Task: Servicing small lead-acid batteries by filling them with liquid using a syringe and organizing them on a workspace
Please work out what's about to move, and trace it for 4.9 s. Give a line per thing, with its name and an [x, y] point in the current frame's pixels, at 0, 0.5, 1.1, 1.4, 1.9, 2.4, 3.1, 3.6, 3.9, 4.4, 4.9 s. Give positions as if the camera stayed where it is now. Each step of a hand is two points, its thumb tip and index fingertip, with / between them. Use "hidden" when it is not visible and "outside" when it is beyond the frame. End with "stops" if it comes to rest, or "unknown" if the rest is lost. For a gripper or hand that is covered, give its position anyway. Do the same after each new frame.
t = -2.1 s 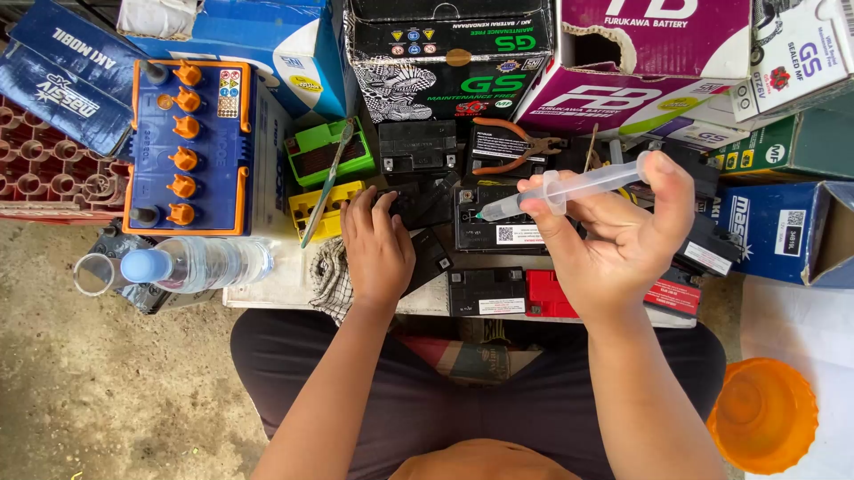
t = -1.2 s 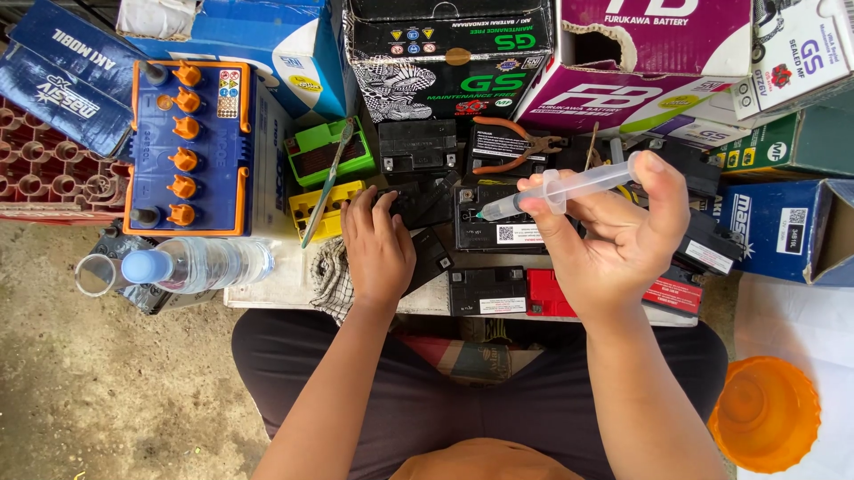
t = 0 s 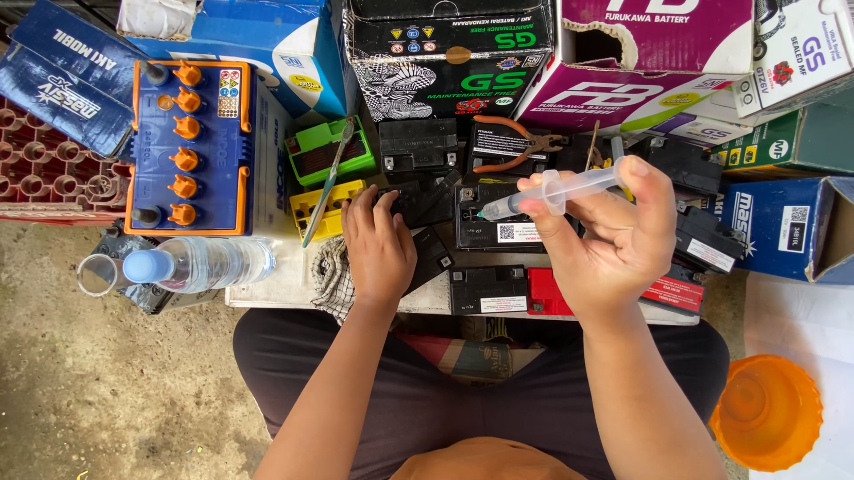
clear plastic syringe with green needle hub: [552, 192] [550, 193] [547, 193] [546, 193] [543, 192] [539, 191] [543, 186] [540, 188] [542, 191] [541, 192] [536, 199]
right hand: [534, 201]/[624, 170] [533, 201]/[616, 169] [530, 201]/[609, 168] [527, 200]/[606, 169] [523, 198]/[594, 165] [520, 196]/[585, 163] [528, 193]/[620, 127] [524, 195]/[585, 146] [532, 193]/[586, 153] [529, 191]/[574, 154] [522, 196]/[560, 167]

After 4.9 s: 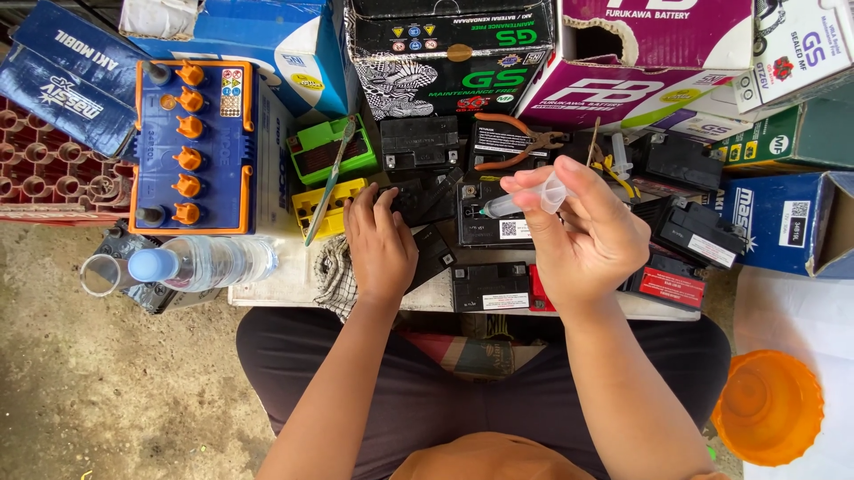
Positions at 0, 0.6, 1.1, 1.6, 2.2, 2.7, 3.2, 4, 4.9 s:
clear plastic syringe with green needle hub: [538, 197] [651, 309] [717, 392] [733, 378] [814, 418] [823, 443] [795, 421] [757, 400] [743, 386]
left hand: [393, 217]/[394, 193] [396, 224]/[386, 197] [397, 241]/[385, 209] [397, 254]/[389, 218] [744, 439]/[760, 426] [784, 440]/[804, 431] [783, 421]/[809, 422] [774, 408]/[788, 395] [787, 413]/[778, 403]
right hand: [523, 194]/[561, 165] [625, 322]/[707, 320] [692, 384]/[703, 383] [713, 367]/[723, 361] [767, 407]/[798, 404] [774, 432]/[838, 438] [797, 438]/[768, 418] [727, 387]/[705, 373] [706, 373]/[688, 358]

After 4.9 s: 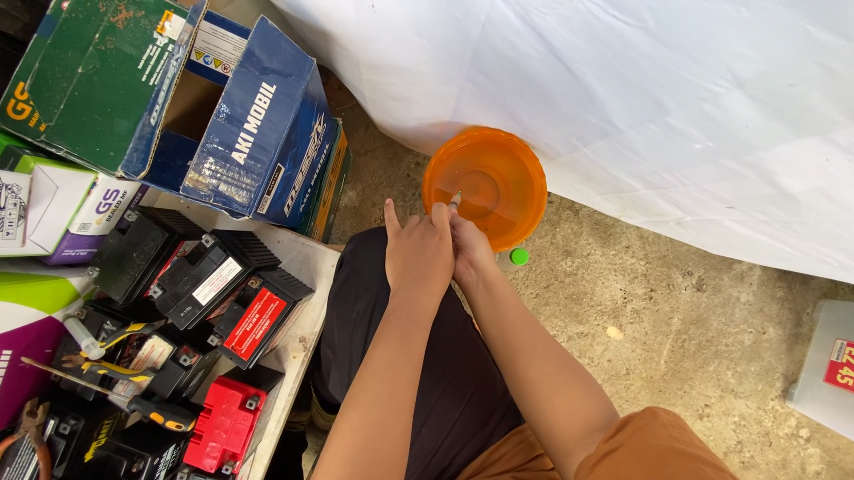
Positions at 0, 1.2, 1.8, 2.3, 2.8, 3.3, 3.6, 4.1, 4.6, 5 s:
clear plastic syringe with green needle hub: [452, 208] [451, 211] [453, 213] [452, 212] [451, 213] [451, 215] [452, 215] [446, 215] [431, 256] [295, 379]
left hand: [448, 226]/[440, 225] [437, 234]/[440, 237] [436, 241]/[439, 238] [436, 242]/[439, 239] [435, 244]/[440, 247] [437, 245]/[440, 246] [437, 243]/[440, 246] [426, 258]/[427, 244] [417, 330]/[388, 301] outside/[224, 464]
right hand: [456, 207]/[438, 215] [458, 197]/[445, 204] [459, 195]/[448, 199] [460, 192]/[450, 197] [463, 192]/[449, 197] [464, 190]/[451, 196] [466, 189]/[450, 196] [486, 212]/[480, 194] [424, 245]/[419, 234] [276, 363]/[266, 361]

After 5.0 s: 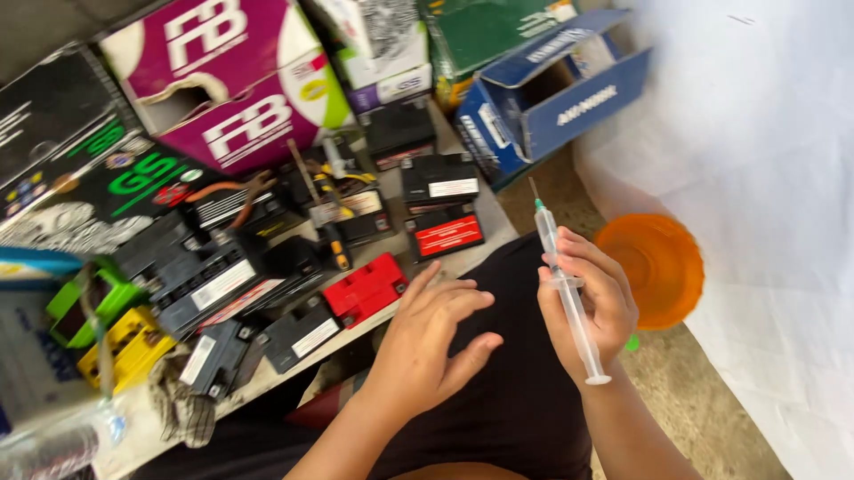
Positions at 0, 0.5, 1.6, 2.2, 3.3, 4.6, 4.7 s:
clear plastic syringe with green needle hub: [564, 284] [411, 226] [129, 186] [105, 204] [63, 240] [68, 245] [74, 243]
left hand: [498, 338]/[487, 303] [247, 340]/[246, 329] [149, 332]/[137, 326] stops
right hand: [549, 265]/[562, 258] [389, 239]/[397, 210] [148, 214]/[115, 80] [143, 222]/[57, 109] [127, 246]/outside [120, 248]/outside [125, 248]/[7, 194]

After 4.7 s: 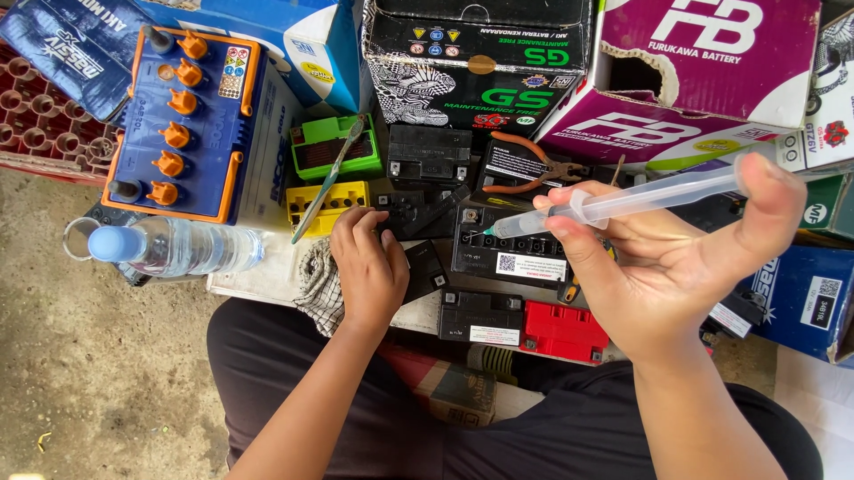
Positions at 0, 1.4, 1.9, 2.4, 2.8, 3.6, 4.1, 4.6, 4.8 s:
clear plastic syringe with green needle hub: [594, 207] [592, 208] [591, 208] [590, 208] [589, 207] [589, 206] [587, 204] [617, 190] [644, 163]
right hand: [567, 216]/[727, 181] [568, 214]/[713, 183] [567, 216]/[703, 187] [569, 215]/[698, 189] [567, 216]/[693, 189] [568, 215]/[690, 191] [561, 216]/[687, 177] [595, 193]/[747, 124] [626, 172]/[683, 89]

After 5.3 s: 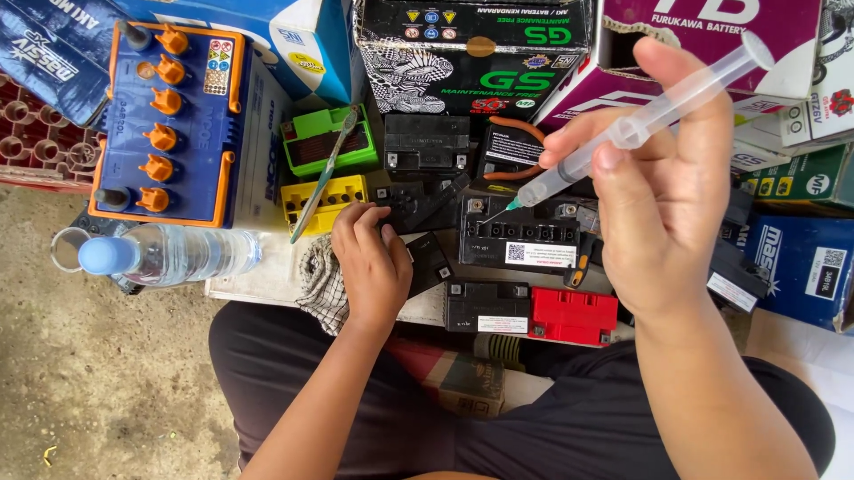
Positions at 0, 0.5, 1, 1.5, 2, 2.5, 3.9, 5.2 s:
clear plastic syringe with green needle hub: [627, 133] [612, 145] [594, 151] [584, 156] [599, 165] [561, 167] [544, 181] [551, 186]
left hand: [385, 228]/[385, 211] [385, 229]/[384, 212] [386, 229]/[384, 212] [387, 230]/[384, 213] [388, 230]/[385, 213] [395, 231]/[387, 215] [509, 226]/[528, 194] [510, 232]/[525, 196]
right hand: [604, 145]/[644, 60] [587, 156]/[619, 80] [568, 166]/[591, 89] [564, 170]/[571, 107] [733, 145]/[579, 186] [585, 166]/[537, 156] [578, 149]/[548, 131] [611, 144]/[576, 121]

